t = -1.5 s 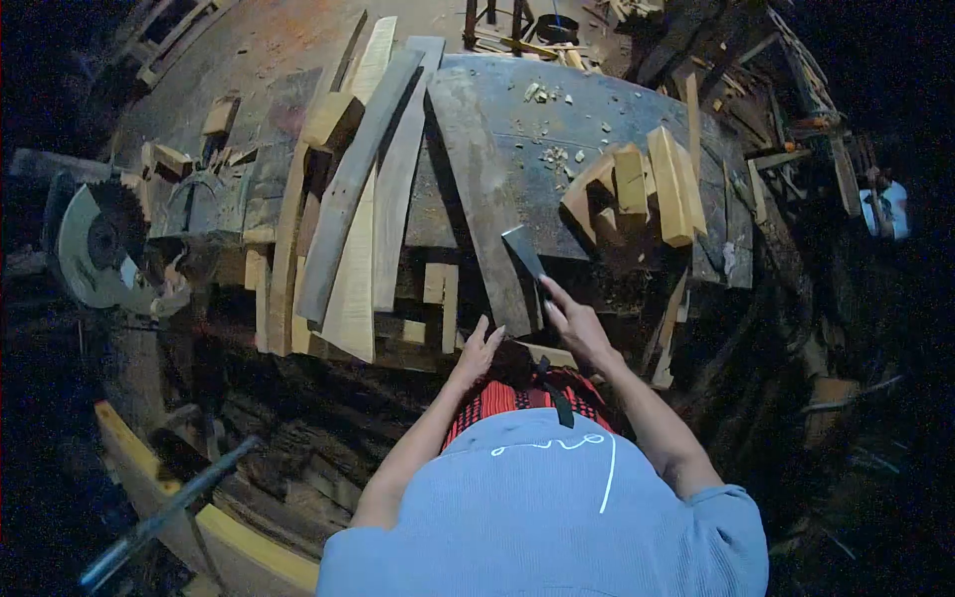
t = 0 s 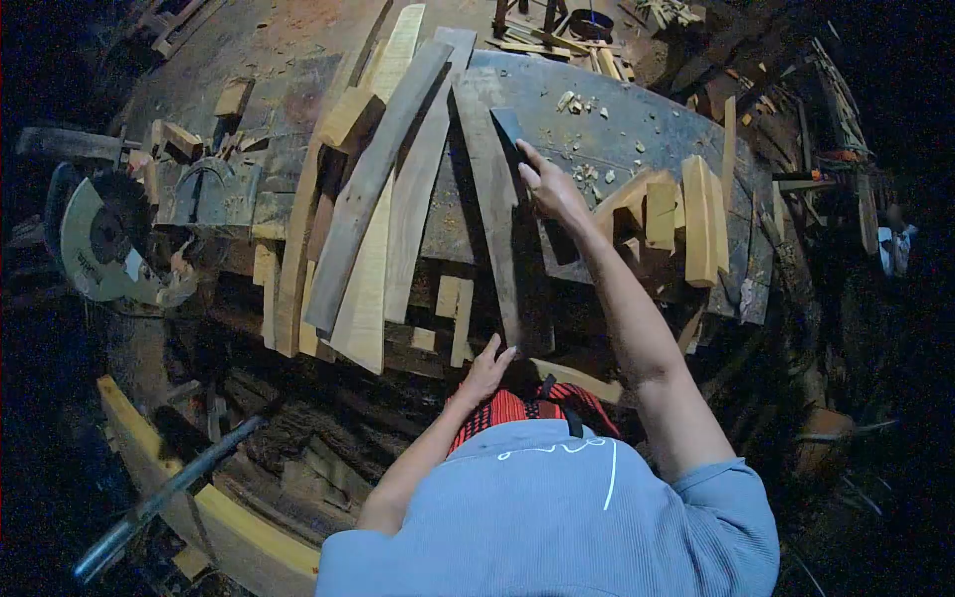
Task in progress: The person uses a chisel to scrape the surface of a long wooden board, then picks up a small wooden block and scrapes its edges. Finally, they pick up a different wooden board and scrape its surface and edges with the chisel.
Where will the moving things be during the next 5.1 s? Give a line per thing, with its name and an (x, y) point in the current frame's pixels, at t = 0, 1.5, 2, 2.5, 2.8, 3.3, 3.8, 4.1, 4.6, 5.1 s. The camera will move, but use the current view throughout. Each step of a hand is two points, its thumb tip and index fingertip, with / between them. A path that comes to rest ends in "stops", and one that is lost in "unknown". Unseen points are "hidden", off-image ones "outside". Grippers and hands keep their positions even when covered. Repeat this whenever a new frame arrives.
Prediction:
wide-blade chisel: (518, 145) (570, 388) (549, 351) (559, 368) (567, 389) (544, 352) (544, 331) (509, 259) (562, 338) (538, 291)
left hand: (513, 352)/(496, 334) (496, 337)/(494, 335) (497, 336)/(499, 345) (494, 340)/(495, 344) (495, 340)/(500, 335) (497, 324)/(493, 316) (498, 326)/(493, 321) (512, 328)/(498, 315) unknown
right hand: (523, 166)/(522, 142) (580, 419)/(586, 388) (556, 380)/(566, 354) (566, 397)/(573, 371) (574, 414)/(581, 386) (556, 389)/(565, 356) (549, 359)/(561, 328) (517, 292)/(528, 266) (567, 365)/(576, 338) (542, 322)/(553, 293)

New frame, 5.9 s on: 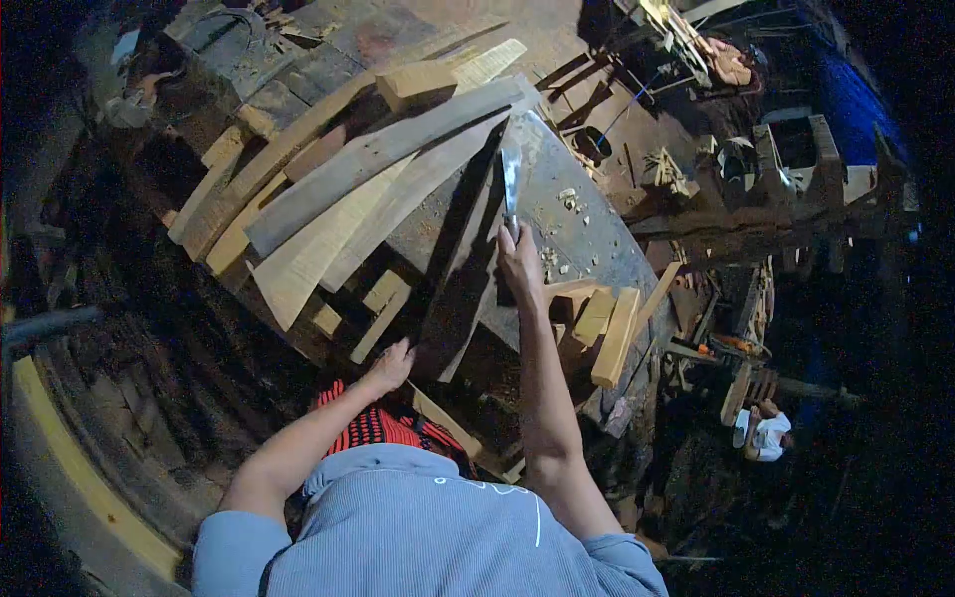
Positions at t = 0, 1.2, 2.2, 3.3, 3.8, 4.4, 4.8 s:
wide-blade chisel: (512, 212) (524, 207) (504, 242) (523, 208) (532, 192) (540, 173) (519, 210)
thick wide gray-brown board: (475, 251) (480, 240) stops
right hand: (503, 229)/(509, 230) (519, 219)/(523, 225) (501, 260)/(506, 261) (521, 219)/(524, 229) (526, 202)/(524, 218) (537, 182)/(534, 207) (517, 226)/(523, 233)

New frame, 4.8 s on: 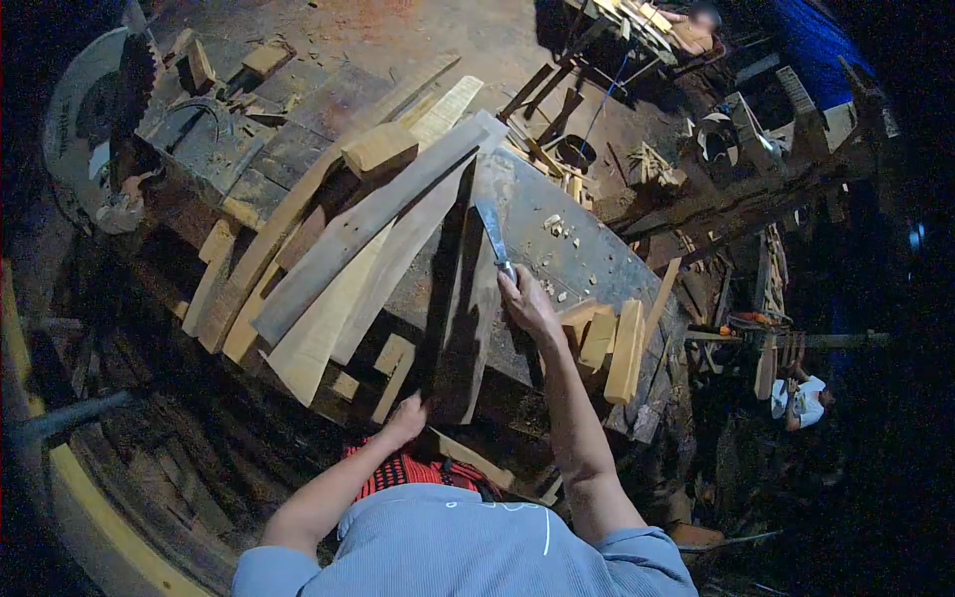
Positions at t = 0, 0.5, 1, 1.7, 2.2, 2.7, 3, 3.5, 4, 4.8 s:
wide-blade chisel: (501, 257) (499, 216) (536, 379) (555, 445) (564, 420) (545, 428) (534, 429) (532, 437) (533, 476) (533, 417)
thick wide gray-brown board: (473, 284) (472, 278) (479, 280) (578, 288) (563, 285) stops
thin narrow gray plank with pinkish underside: (367, 218) (367, 218) (367, 218) (367, 218) (367, 218) (367, 218) (371, 210) (478, 263) (516, 285) (517, 290)
left hand: (431, 399)/(426, 390) (420, 408)/(417, 408) (466, 367)/(426, 344) (538, 314)/(521, 300) (527, 306)/(516, 289) (320, 299)/(282, 257) (314, 309)/(287, 267) (494, 349)/(480, 344) (497, 347)/(498, 349) (493, 365)/(493, 360)
right hand: (501, 273)/(510, 277) (499, 226)/(506, 247) (532, 407)/(533, 397) (547, 470)/(546, 460) (554, 445)/(551, 437) (539, 450)/(539, 442) (530, 454)/(531, 441) (529, 466)/(531, 449) (536, 500)/(535, 484) (534, 441)/(533, 431)

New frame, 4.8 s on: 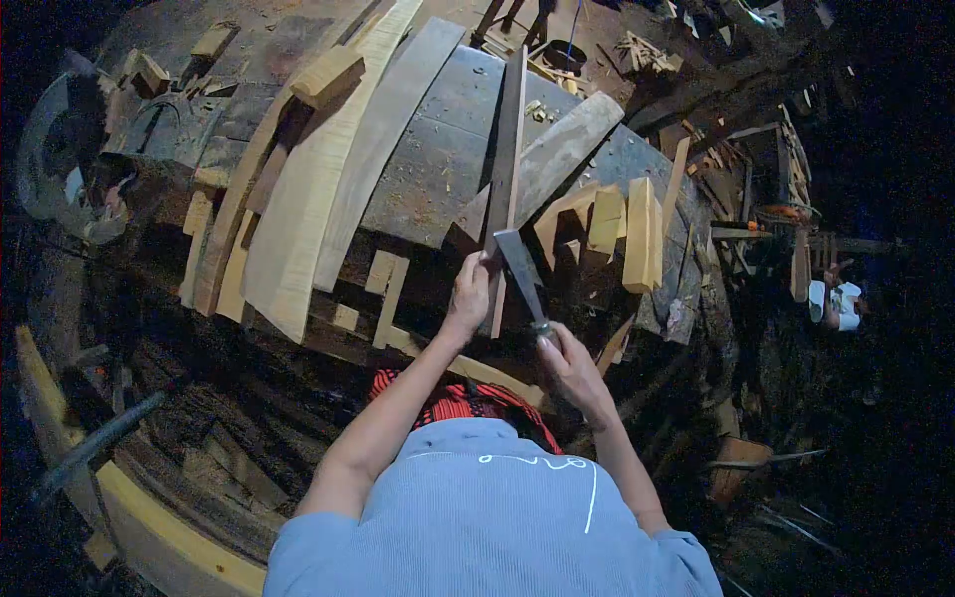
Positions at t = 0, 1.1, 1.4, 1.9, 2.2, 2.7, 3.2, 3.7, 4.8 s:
wide-blade chisel: (537, 313) (549, 183) (558, 196) (563, 133) (562, 132) (563, 340) (545, 415) (541, 383) (541, 336)
thin narrow gray plank with pinkish underside: (506, 182) (511, 194) (510, 215) (505, 225) (499, 224) (513, 206) stops
left hand: (482, 259)/(486, 256) (487, 264)/(487, 264) (479, 289)/(479, 282) (466, 303)/(467, 297) (468, 307)/(478, 317) (469, 269)/(515, 281) (483, 271)/(527, 274) (485, 275)/(530, 277) (490, 293)/(511, 298)
right hand: (542, 341)/(541, 331) (552, 196)/(549, 219) (564, 210)/(557, 229) (560, 119)/(555, 134) (559, 128)/(549, 143) (563, 371)/(563, 352) (548, 445)/(552, 426) (542, 412)/(545, 398) (542, 363)/(538, 355)

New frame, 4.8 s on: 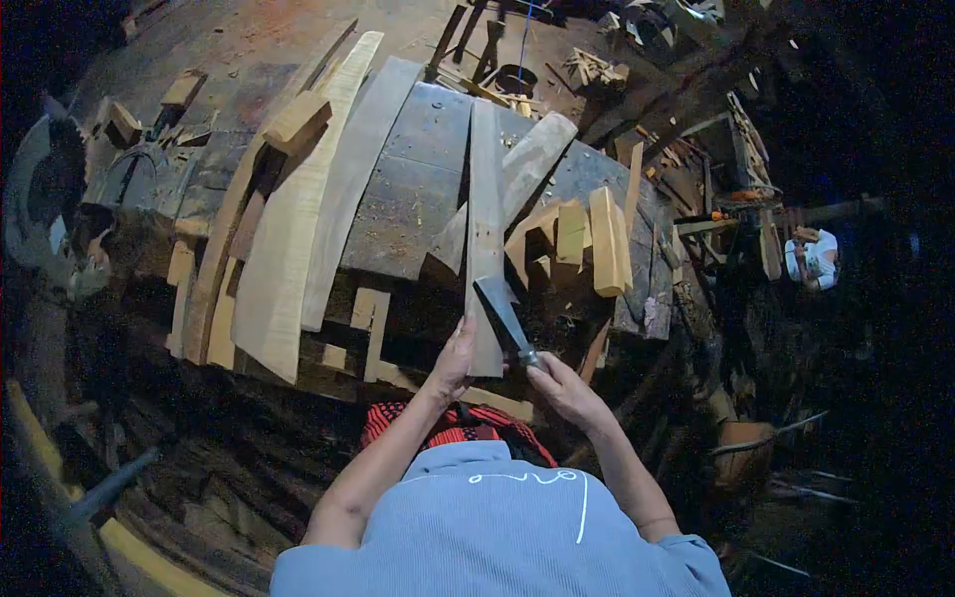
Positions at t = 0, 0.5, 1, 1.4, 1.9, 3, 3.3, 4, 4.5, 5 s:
wide-blade chisel: (524, 348) (513, 317) (501, 227) (508, 242) (502, 167) (536, 390) (524, 447) (489, 431) (494, 384) (477, 389)
thin narrow gray plank with pinkish underside: (485, 231) (475, 241) (472, 247) (473, 247) (471, 246) (510, 220) (493, 226) stops
left hand: (470, 314)/(491, 317) (453, 331)/(475, 337) (445, 338)/(466, 345) (446, 340)/(466, 348) (443, 338)/(463, 343) (486, 292)/(488, 298) (473, 294)/(487, 296) (467, 300)/(485, 303) (456, 313)/(469, 316) (445, 304)/(462, 318)
right hand: (529, 372)/(524, 367) (515, 336)/(514, 336) (495, 239)/(493, 252) (503, 249)/(504, 257) (500, 155)/(496, 172) (540, 422)/(531, 407) (526, 475)/(522, 457) (487, 459)/(486, 443) (494, 408)/(491, 393) (478, 413)/(480, 393)

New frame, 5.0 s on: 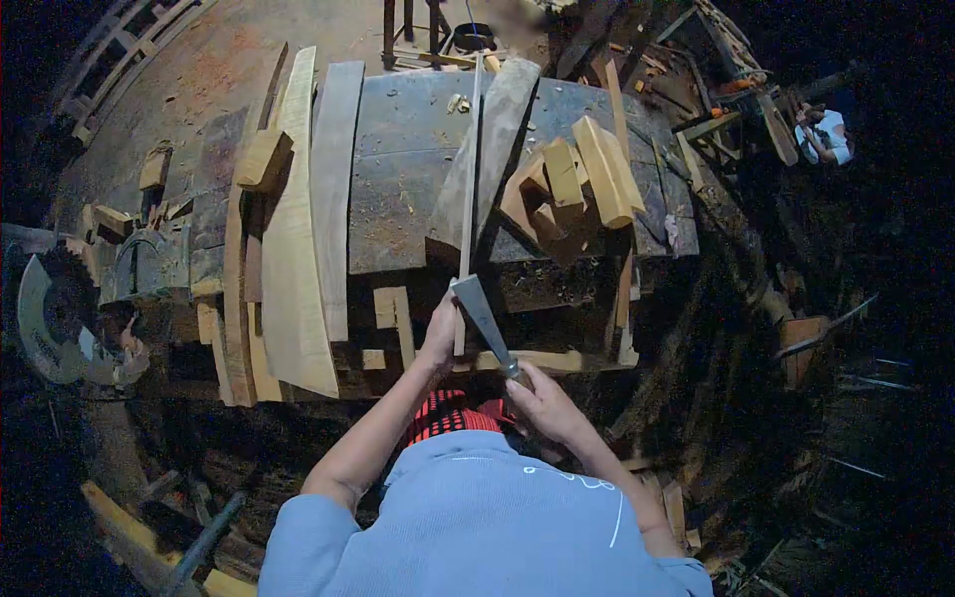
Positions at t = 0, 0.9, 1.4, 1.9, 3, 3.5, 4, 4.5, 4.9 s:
wide-blade chisel: (504, 358) (503, 234) (511, 204) (496, 167) (507, 138) (491, 136) (509, 137) (514, 123) (544, 191)
thin narrow gray plank with pinkish underside: (470, 197) (467, 223) (464, 219) (461, 219) (453, 230) (450, 244) (455, 228) (459, 218) (474, 231)
left hand: (452, 284)/(474, 291) (441, 310)/(458, 329) (431, 320)/(449, 323) (426, 323)/(446, 350) (423, 324)/(440, 347) (417, 330)/(428, 328) (421, 330)/(434, 336) (421, 332)/(437, 336) (437, 333)/(438, 345)
right hand: (509, 382)/(509, 361) (501, 248)/(498, 249) (510, 211)/(508, 220) (495, 174)/(496, 184) (506, 141)/(498, 158) (489, 144)/(483, 161) (504, 139)/(501, 155) (516, 109)/(506, 123) (543, 195)/(533, 201)

